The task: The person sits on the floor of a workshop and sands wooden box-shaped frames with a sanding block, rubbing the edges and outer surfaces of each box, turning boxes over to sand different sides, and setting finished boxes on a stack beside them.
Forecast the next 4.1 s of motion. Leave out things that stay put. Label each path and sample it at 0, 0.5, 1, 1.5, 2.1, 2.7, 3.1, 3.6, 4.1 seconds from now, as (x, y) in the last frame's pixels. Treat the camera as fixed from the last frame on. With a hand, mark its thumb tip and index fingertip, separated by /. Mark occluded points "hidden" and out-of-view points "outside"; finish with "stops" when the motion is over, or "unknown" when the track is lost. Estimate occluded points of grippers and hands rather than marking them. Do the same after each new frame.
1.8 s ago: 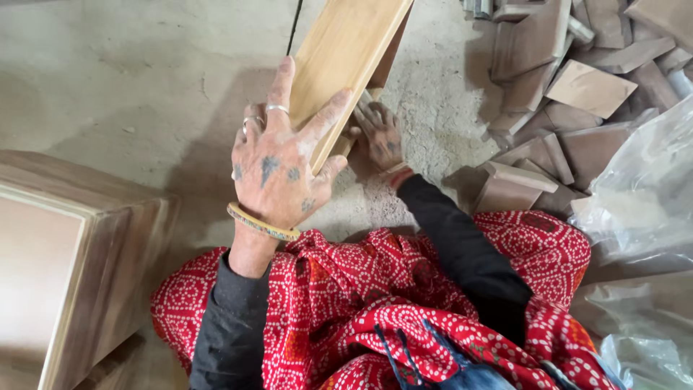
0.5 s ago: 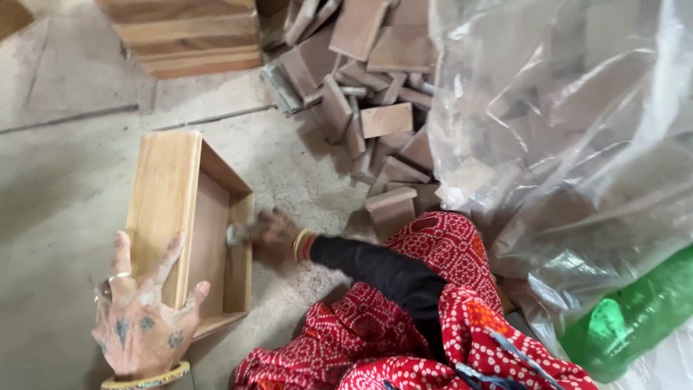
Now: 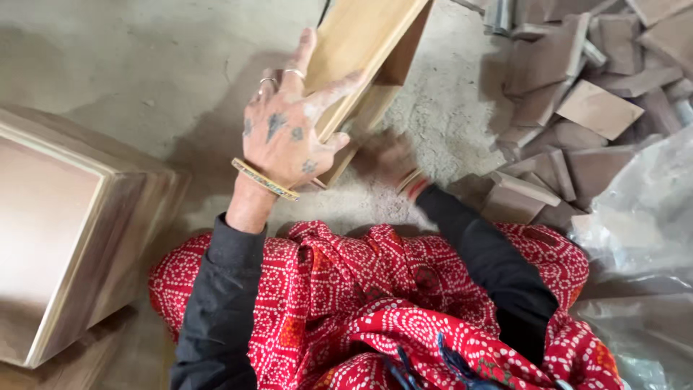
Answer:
open wooden box: (363, 65) (366, 58) (369, 71) (388, 87) (388, 102) (392, 100) (393, 91) stops
small grey sanding block: hidden hidden hidden (373, 130) (317, 190) (317, 186) (317, 184) (350, 150) (364, 136)
left hand: (337, 142)/(355, 79) (345, 142)/(370, 80) (330, 139)/(375, 88) (334, 136)/(381, 96) (337, 140)/(384, 105) (330, 139)/(379, 105) (327, 138)/(373, 101) stops
right hand: (359, 158)/(354, 139) (355, 162)/(342, 145) (349, 161)/(342, 147) (369, 162)/(364, 148) (336, 195)/(324, 183) (353, 179)/(342, 162) (333, 183)/(330, 171) (368, 164)/(357, 147) (373, 163)/(372, 137)

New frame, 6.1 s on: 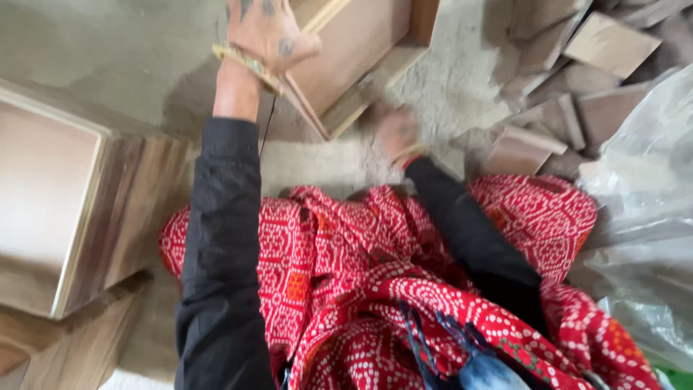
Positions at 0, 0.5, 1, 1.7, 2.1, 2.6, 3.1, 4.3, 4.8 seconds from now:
open wooden box: (352, 46) (346, 50) (364, 50) (356, 46) (357, 50) (357, 26) (364, 40) (364, 52) (382, 41)
small grey sanding block: (371, 87) (396, 63) (340, 129) (386, 71) (335, 123) (407, 50) (335, 122) (343, 131) (368, 99)
left hand: (309, 46)/(314, 2) (313, 51)/(308, 11) (325, 58)/(310, 24) (288, 91)/(282, 56) (286, 88)/(289, 43) (314, 47)/outside (317, 53)/outside (329, 69)/(332, 15) (364, 106)/(331, 39)
right hand: (380, 127)/(373, 109) (397, 108)/(398, 84) (353, 151)/(336, 135) (389, 107)/(385, 79) (352, 147)/(352, 141) (412, 64)/(414, 46) (346, 141)/(340, 134) (354, 156)/(337, 140) (364, 130)/(362, 114)

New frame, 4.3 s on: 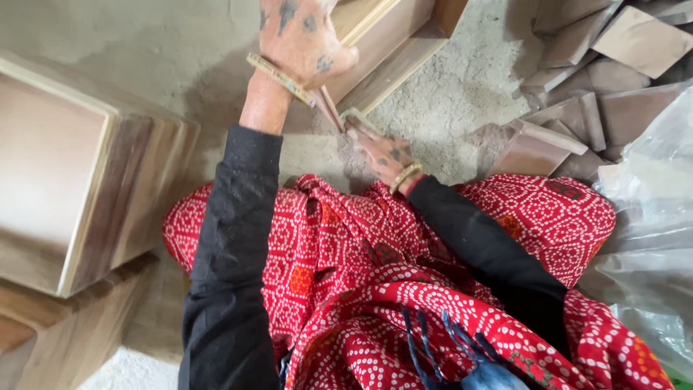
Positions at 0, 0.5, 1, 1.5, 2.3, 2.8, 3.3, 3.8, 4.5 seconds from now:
open wooden box: (384, 38) (405, 27) (403, 23) (351, 41) (373, 21) (378, 10) (372, 15) (364, 10) (368, 22)
small grey sanding block: (355, 120) (382, 87) (409, 67) (300, 145) (391, 55) (397, 58) (382, 72) (396, 42) (349, 110)
left hand: (346, 54)/outside (381, 94)/(352, 22) (368, 111)/(318, 79) (325, 87)/(254, 29) (358, 73)/outside (368, 86)/outside (367, 72)/outside (359, 63)/outside (371, 64)/outside
right hand: (365, 146)/(348, 129) (376, 120)/(375, 103) (402, 94)/(406, 73) (306, 146)/(300, 131) (386, 105)/(385, 66) (396, 96)/(384, 67) (382, 99)/(377, 83) (401, 61)/(392, 33) (361, 127)/(361, 123)

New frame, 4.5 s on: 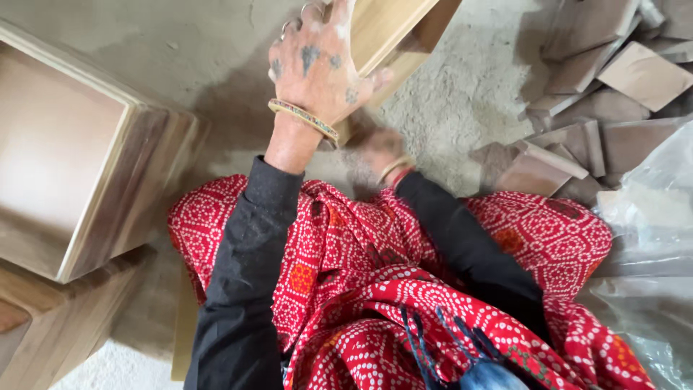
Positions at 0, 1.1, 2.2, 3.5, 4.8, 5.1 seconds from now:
open wooden box: (388, 38) (371, 55) (366, 48) (371, 31) (372, 32) (370, 24)
small grey sanding block: (357, 119) (365, 110) (340, 137) (407, 52) (414, 65) (409, 64)
left hand: (386, 78)/(350, 2) (373, 63)/(330, 19) (358, 58)/(310, 16) (359, 71)/outside (360, 68)/outside (359, 67)/outside
right hand: (368, 137)/(369, 133) (375, 137)/(361, 119) (354, 164)/(339, 153) (411, 69)/(402, 44) (415, 103)/(420, 92) (409, 92)/(398, 62)

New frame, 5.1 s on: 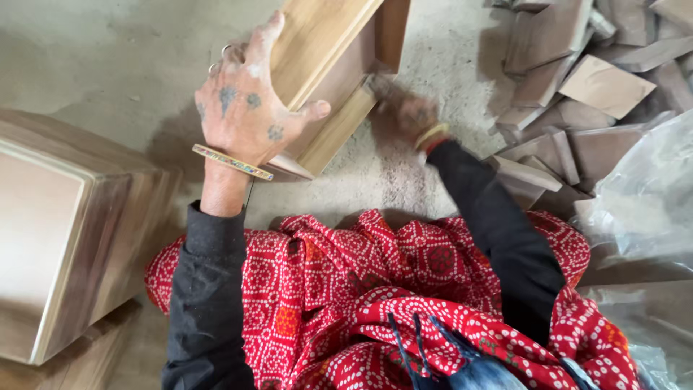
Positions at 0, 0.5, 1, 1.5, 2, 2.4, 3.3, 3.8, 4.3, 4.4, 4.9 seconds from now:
open wooden box: (325, 67) (327, 74) (323, 78) (325, 81) (337, 87) (330, 79) (345, 88) (362, 83) (347, 77) (346, 68) (309, 85)
small grey sanding block: (378, 85) (328, 140) (372, 91) (382, 73) (312, 150) (314, 152) (354, 134) (356, 128) (358, 122) (365, 106) (275, 165)
left hand: (320, 108)/(274, 12) (325, 104)/(279, 13) (328, 101)/(281, 27) (331, 103)/(283, 42) (341, 104)/(293, 55) (332, 103)/(286, 25) (352, 114)/(307, 63) (372, 125)/(312, 45) (335, 161)/(288, 129) (332, 158)/(284, 129) (298, 107)/(219, 50)
right hand: (381, 112)/(367, 83) (331, 160)/(328, 143) (357, 142)/(359, 122) (380, 101)/(382, 98) (323, 172)/(311, 156) (332, 171)/(319, 154) (348, 169)/(332, 152) (347, 158)/(350, 127) (365, 137)/(363, 122) (364, 133)/(362, 117) (284, 185)/(270, 160)

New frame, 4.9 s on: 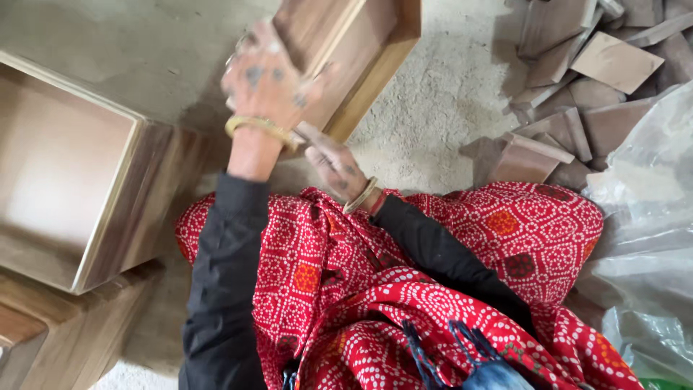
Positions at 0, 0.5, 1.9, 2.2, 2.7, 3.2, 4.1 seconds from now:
open wooden box: (341, 54) (378, 26) (389, 27) (389, 31) (369, 24) (369, 24) (371, 30)
small grey sanding block: (304, 132) (337, 142) hidden (389, 90) (402, 72) (404, 63) (392, 77)
left hand: (331, 74)/(266, 19) (361, 84)/outside (376, 95)/(365, 2) (375, 98)/(367, 8) (351, 76)/outside (353, 77)/outside (362, 68)/outside
right hand: (311, 152)/(300, 128) (345, 165)/(333, 152) (363, 138)/(365, 123) (385, 124)/(384, 97) (424, 94)/(409, 76) (421, 81)/(408, 72) (382, 119)/(383, 104)

